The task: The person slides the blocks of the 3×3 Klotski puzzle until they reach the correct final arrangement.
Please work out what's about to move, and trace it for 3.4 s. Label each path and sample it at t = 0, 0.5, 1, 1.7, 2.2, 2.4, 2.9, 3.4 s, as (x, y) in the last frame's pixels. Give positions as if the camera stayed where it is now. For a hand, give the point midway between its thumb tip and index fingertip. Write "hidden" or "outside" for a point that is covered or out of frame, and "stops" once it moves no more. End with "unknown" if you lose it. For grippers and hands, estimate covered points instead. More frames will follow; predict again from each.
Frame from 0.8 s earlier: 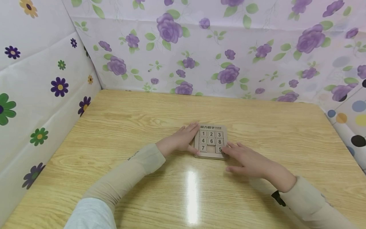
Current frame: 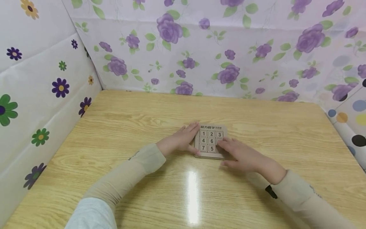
wooden number 5 tile: (212, 149) (212, 149) (212, 149) (212, 149) (212, 149) (212, 148) (212, 141) (212, 141)
wooden number 8 tile: (220, 142) (220, 147) (220, 150) (220, 150) hidden hidden hidden (220, 150)
wooden number 6 tile: (212, 141) (212, 141) (212, 141) (220, 142) stops
right hand: (216, 151) (218, 155) (216, 155) (216, 152) (213, 160) (212, 159) (211, 153) (219, 158)

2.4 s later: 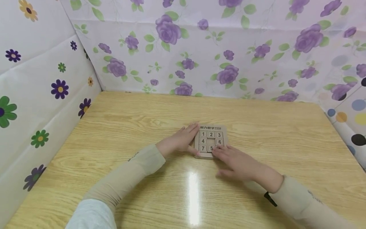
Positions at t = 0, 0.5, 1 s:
right hand: (211, 160) (211, 153) (219, 159)

